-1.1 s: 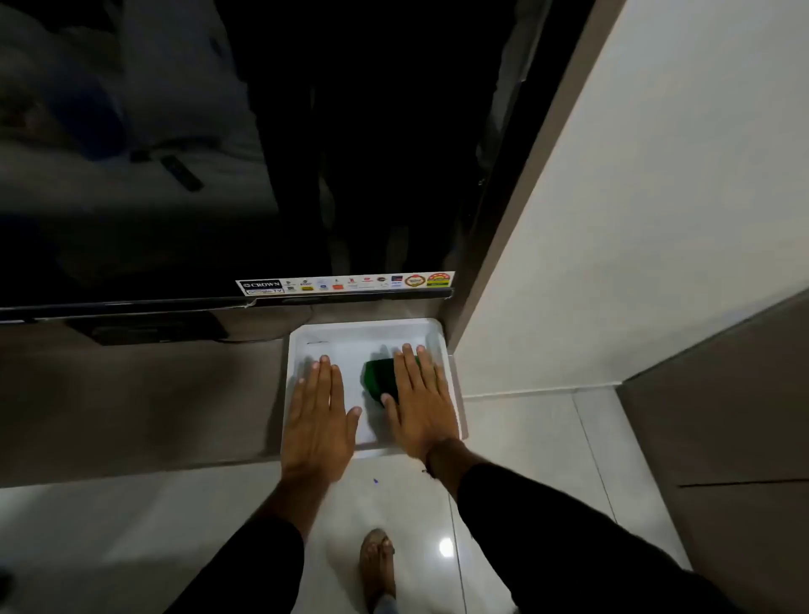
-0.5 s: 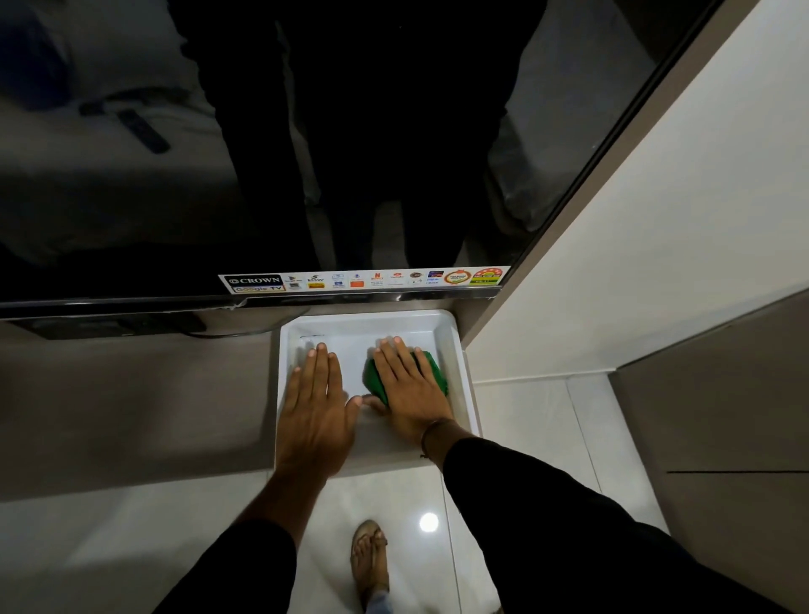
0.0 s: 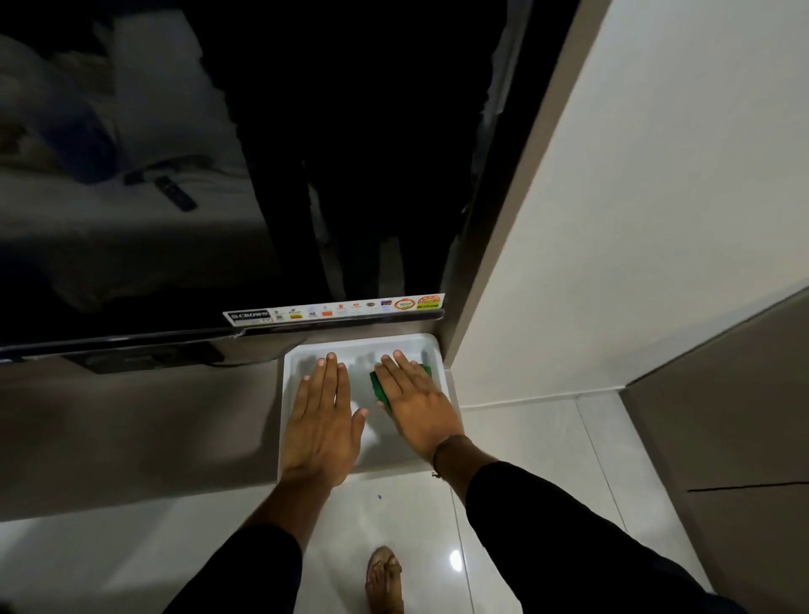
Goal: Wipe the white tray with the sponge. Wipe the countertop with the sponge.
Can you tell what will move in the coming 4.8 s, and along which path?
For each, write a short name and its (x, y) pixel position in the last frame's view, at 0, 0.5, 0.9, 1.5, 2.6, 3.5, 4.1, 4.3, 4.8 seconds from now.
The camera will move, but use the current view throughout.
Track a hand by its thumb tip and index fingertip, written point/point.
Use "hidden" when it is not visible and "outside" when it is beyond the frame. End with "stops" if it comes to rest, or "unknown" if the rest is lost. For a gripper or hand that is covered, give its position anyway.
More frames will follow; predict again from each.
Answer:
green sponge: (399, 382) (688, 427) outside outside outside outside outside outside outside
left hand: (367, 408)/(339, 363) (637, 443)/(592, 382) outside outside outside outside stops
right hand: (387, 401)/(384, 362) (655, 429)/(670, 385) outside outside outside outside outside outside outside

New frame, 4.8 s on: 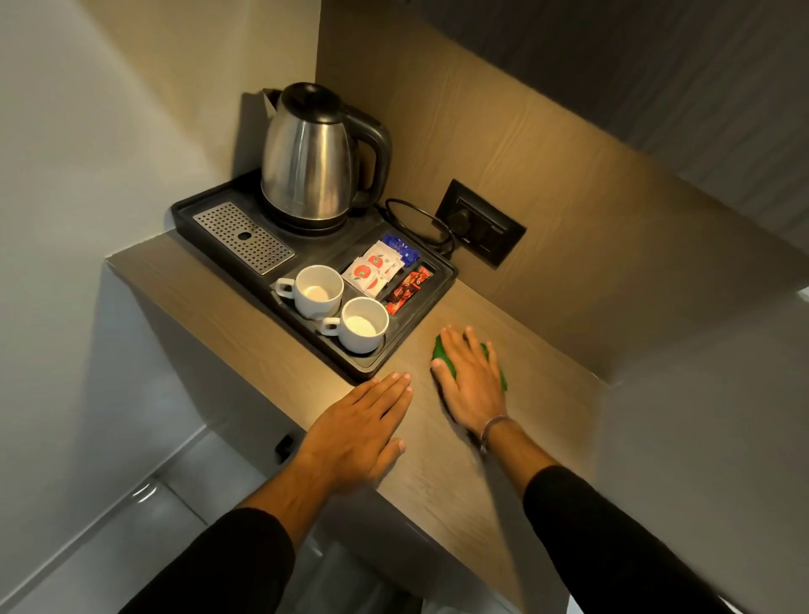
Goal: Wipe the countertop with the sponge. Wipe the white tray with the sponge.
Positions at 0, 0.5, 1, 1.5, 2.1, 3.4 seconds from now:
green sponge: (468, 366) (464, 447) (482, 487) (518, 475) (486, 478) hidden
left hand: (405, 437)/(411, 386) (405, 437)/(410, 385) (404, 440)/(409, 386) (403, 438)/(406, 385) (364, 474)/(365, 408) unknown
right hand: (435, 366)/(441, 335) (433, 457)/(435, 413) (452, 482)/(460, 436) (472, 460)/(503, 422) (460, 466)/(480, 430) unknown

